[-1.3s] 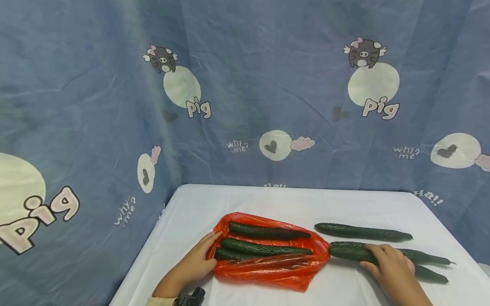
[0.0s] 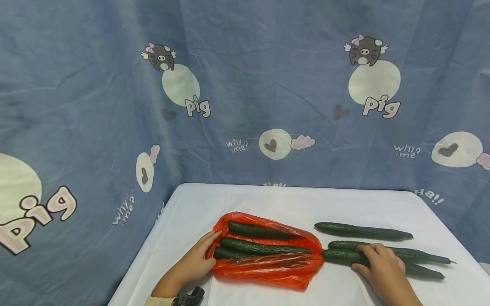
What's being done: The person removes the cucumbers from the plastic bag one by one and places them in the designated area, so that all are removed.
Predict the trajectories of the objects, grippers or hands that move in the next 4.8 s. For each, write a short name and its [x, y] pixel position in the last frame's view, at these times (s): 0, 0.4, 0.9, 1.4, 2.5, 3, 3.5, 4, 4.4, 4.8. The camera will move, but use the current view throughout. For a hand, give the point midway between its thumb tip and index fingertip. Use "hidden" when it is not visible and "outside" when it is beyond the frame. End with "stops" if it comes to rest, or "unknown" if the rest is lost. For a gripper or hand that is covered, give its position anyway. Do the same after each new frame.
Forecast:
right hand: [345, 256] [343, 255] [341, 252] [339, 252] [319, 248] [310, 248] [294, 246] [278, 245] [270, 242] [260, 242]

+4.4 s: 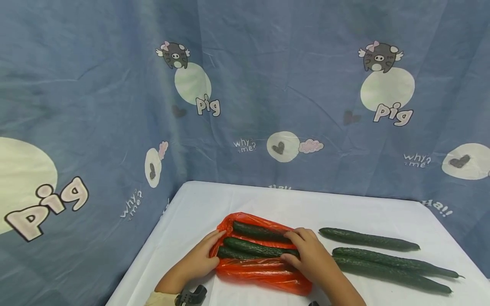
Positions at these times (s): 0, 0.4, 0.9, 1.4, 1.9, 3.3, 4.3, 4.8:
right hand: [274, 245] [264, 244] [260, 245] [253, 247] [249, 253] [251, 264] stops

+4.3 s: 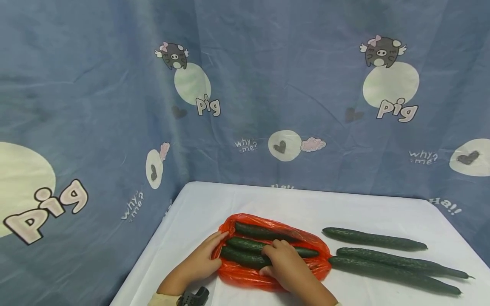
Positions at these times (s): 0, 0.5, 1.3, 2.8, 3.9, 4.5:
green cucumber: [265, 263] [265, 261] [267, 253] [254, 251] [281, 252] [314, 257]
right hand: [252, 264] [253, 263] [255, 257] [240, 253] [270, 253] [296, 257]

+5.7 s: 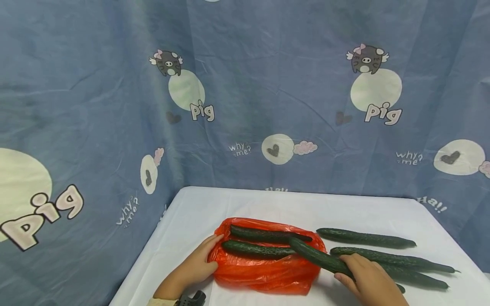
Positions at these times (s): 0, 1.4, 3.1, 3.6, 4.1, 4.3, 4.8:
green cucumber: [346, 269] [377, 285] hidden [383, 286] stops
right hand: [326, 267] [363, 283] unknown

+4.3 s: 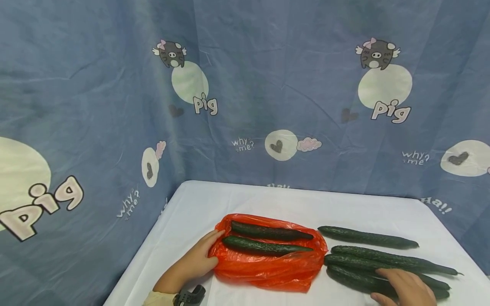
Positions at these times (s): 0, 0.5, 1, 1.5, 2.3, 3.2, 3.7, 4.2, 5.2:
right hand: [363, 281] [342, 282] [322, 274] [299, 271] [277, 262] [263, 246] [255, 249] [251, 250] [251, 251]

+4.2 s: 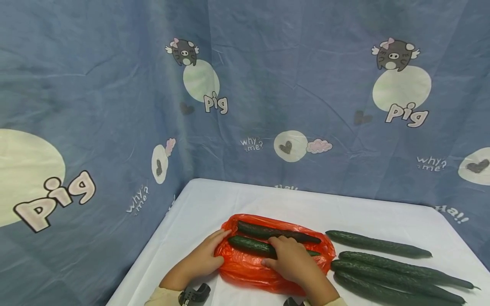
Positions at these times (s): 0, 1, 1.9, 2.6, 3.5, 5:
green cucumber: [274, 250] [274, 249] [274, 248] [270, 247] [264, 245] [304, 248]
right hand: [257, 251] [256, 252] [258, 250] [255, 249] [251, 246] [290, 248]

